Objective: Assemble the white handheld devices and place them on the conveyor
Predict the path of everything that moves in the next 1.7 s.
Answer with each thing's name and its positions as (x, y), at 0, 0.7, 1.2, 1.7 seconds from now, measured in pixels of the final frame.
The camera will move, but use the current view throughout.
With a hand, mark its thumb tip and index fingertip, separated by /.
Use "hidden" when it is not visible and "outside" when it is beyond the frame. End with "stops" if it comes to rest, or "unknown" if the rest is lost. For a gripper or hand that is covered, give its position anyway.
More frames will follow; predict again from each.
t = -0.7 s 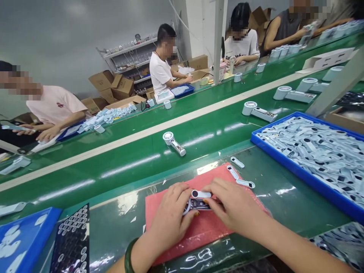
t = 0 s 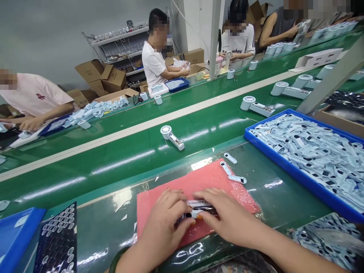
white handheld device with round head: (195, 206) (202, 224) (200, 216) (145, 148)
left hand: (191, 217)/(192, 213) (193, 222)/(200, 213) (193, 224)/(200, 211) (137, 146)/(143, 146)
right hand: (202, 212)/(193, 199) (203, 220)/(194, 210) (203, 219)/(193, 211) (237, 178)/(234, 173)

